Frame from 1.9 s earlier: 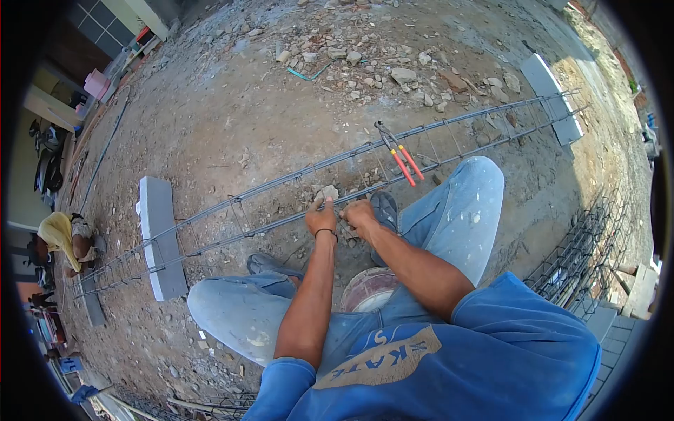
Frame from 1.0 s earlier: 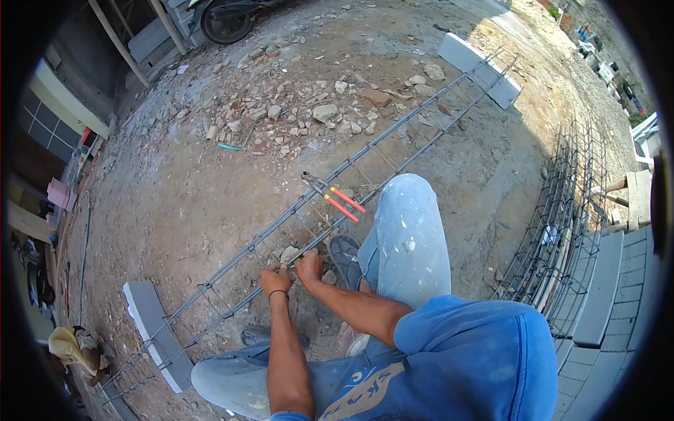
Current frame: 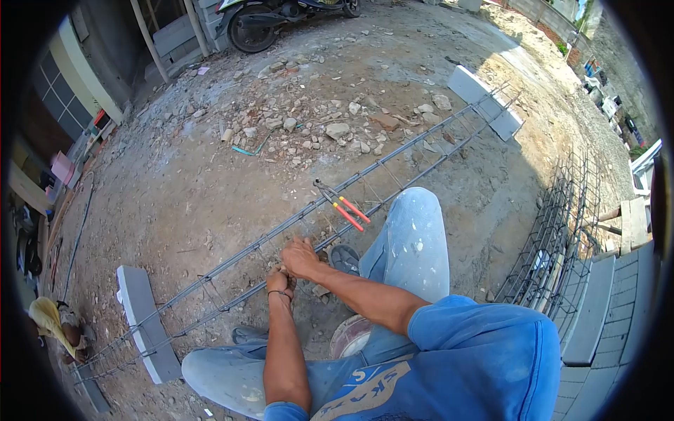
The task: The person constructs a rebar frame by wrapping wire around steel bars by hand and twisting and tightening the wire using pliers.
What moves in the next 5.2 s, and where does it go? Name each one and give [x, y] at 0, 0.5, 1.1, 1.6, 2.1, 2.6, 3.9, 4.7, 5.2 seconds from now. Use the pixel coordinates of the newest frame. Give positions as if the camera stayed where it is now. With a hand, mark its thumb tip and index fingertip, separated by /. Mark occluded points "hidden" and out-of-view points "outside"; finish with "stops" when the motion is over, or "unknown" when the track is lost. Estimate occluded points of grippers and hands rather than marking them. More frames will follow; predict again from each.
red-handled pliers: [341, 204] [341, 204] [341, 204] [341, 204] [341, 204] [341, 204] [315, 298] stops
long thin tie wire: [296, 270] [296, 272] [294, 275] [292, 279] [293, 289] [323, 276] [284, 283] [285, 279] hidden
left hand: [284, 266]/[287, 263] [288, 275]/[277, 275] [288, 273]/[293, 272] [282, 270]/[289, 273] [276, 270]/[286, 273] [281, 272]/[290, 269] [284, 279]/[283, 276] [281, 278]/[280, 277] [300, 275]/[306, 282]
right hand: [286, 266]/[289, 259] [296, 269]/[294, 267] [291, 277]/[289, 273] [286, 270]/[289, 270] [290, 268]/[288, 272] [359, 270]/[362, 267] [316, 312]/[321, 318] [309, 311]/[308, 307] [308, 298]/[316, 311]

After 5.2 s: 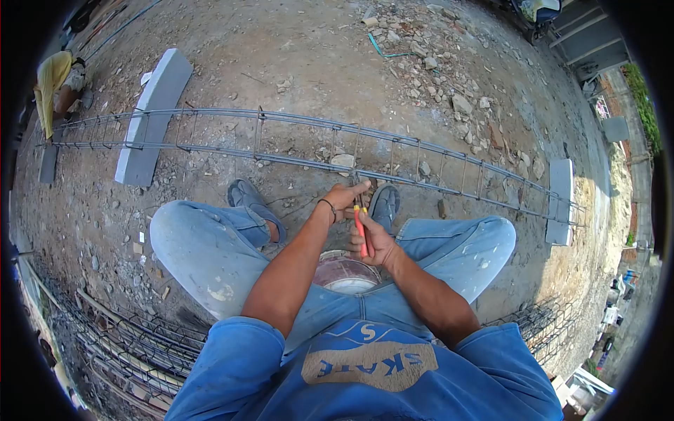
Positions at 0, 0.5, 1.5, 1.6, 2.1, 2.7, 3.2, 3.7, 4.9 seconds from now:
red-handled pliers: [359, 215] [378, 205] [369, 214] [368, 215] [371, 222] [360, 231] hidden hidden [363, 216]
left hand: [363, 187]/[360, 196] [374, 179]/[380, 189] [371, 188]/[370, 201] [369, 185]/[370, 196] [371, 178]/[365, 193] [368, 189]/[367, 201] [370, 186]/[366, 198] [380, 180]/[342, 166] [355, 183]/[364, 191]
right hand: [361, 214]/[359, 231] [387, 221]/[390, 213] [358, 228]/[364, 228] [354, 232]/[355, 237] [365, 228]/[374, 225] [358, 234]/[357, 231] [349, 225]/[357, 214] [349, 218]/[356, 216] [364, 212]/[351, 232]

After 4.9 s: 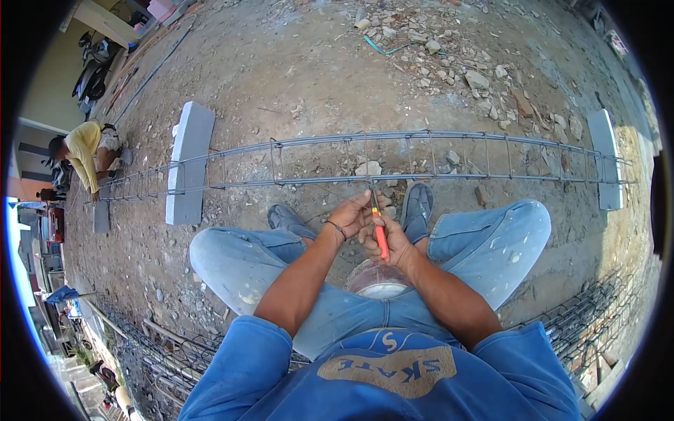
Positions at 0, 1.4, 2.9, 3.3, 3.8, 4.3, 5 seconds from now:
red-handled pliers: [377, 221] [361, 237] [563, 370] hidden [500, 150] [483, 157] hidden
long thin tie wire: hidden [388, 241] [638, 176] [614, 207] [622, 239] [609, 241] [572, 151]
left hand: [365, 190]/[379, 196] [241, 182]/[253, 185] [490, 214]/[497, 187] [619, 179]/[605, 144] [488, 122]/[486, 129] [468, 153]/[455, 153] [574, 136]/[570, 135]
right hand: [377, 217]/[365, 239] [399, 230]/[398, 246] [574, 169]/[571, 169] [603, 150]/[599, 143] [623, 259]/[623, 253] [607, 207]/[605, 204] [581, 157]/[578, 156]

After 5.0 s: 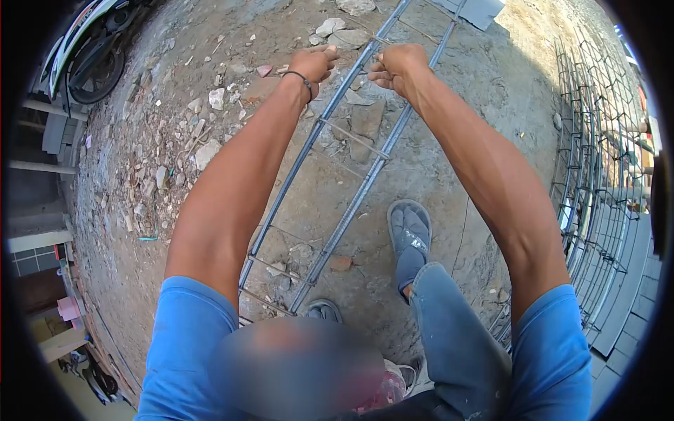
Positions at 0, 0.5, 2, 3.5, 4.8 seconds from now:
long thin tie wire: [363, 68] [379, 56] [476, 20] [483, 4] outside
left hand: [336, 47]/[336, 50] [371, 38]/[367, 45] [373, 29]/[372, 26] [372, 30]/[369, 32] [365, 30]/[367, 30]
right hand: [384, 56]/[378, 58] [387, 58]/[383, 56] [395, 25]/[394, 23] [387, 42]/[382, 33] [402, 47]/[402, 45]

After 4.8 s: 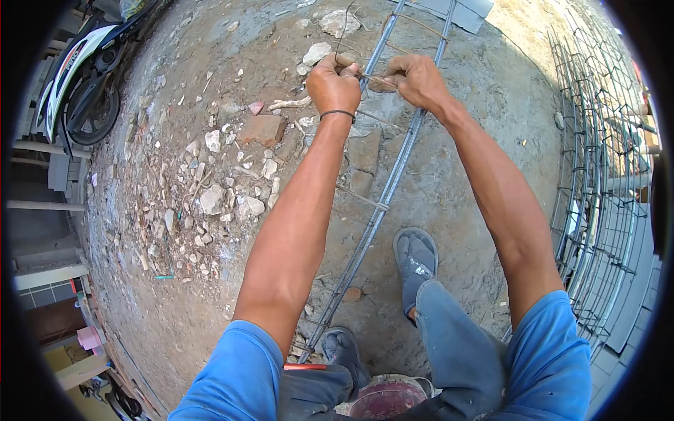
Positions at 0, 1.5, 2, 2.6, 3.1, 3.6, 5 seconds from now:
red-handled pliers: [299, 366] [299, 366] [299, 366] [299, 366] [299, 366] [299, 366] [284, 342]
long thin tie wire: [345, 21] [460, 31] [317, 0] outside [262, 4] [268, 15] hidden
left hand: [349, 67]/[351, 68] [348, 70]/[332, 73] [352, 69]/[355, 77] [343, 63]/[334, 66] [331, 63]/[337, 67] [328, 65]/[339, 66] [268, 325]/[276, 331]
right hand: [390, 81]/[390, 78] [361, 63]/[362, 68] [360, 64]/[361, 68] [376, 58]/[377, 56] [350, 86]/[344, 75] [367, 65]/[367, 64] [517, 415]/[519, 411]

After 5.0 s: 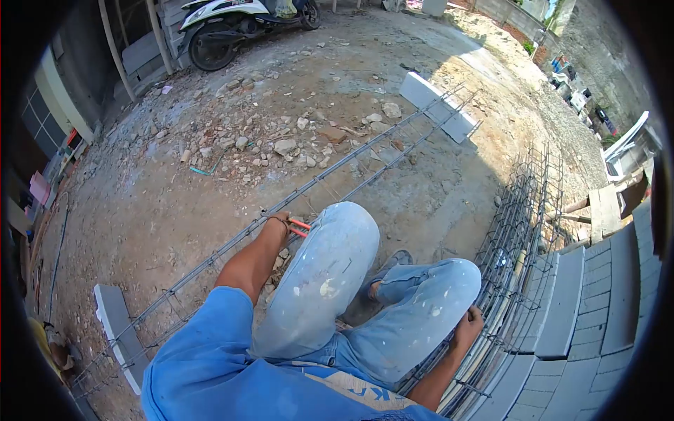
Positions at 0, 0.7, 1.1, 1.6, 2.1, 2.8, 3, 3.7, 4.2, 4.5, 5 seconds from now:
red-handled pliers: [292, 224] [421, 156] [415, 147] [411, 99] [399, 106] [392, 105] [392, 104] [393, 104] [405, 111] [402, 107] [400, 102]
long thin tie wire: hidden [379, 144] [379, 144] [379, 144] [379, 144] [380, 72] [365, 70] [359, 101] [376, 83] [386, 73] [374, 92]
left hand: [285, 213]/[287, 220] [423, 147]/[427, 153] [404, 151]/[396, 152] [405, 142]/[400, 147] [400, 125]/[387, 138] stops
right hand: [464, 308]/[464, 304] [425, 166]/[418, 152] [416, 136]/[421, 141] [408, 81]/[401, 85] [400, 91]/[389, 95] [391, 91]/[380, 101] [391, 91]/[379, 101] [388, 96]/[385, 95] [405, 109]/[403, 104] [402, 103]/[399, 99] [402, 94]/[402, 94]

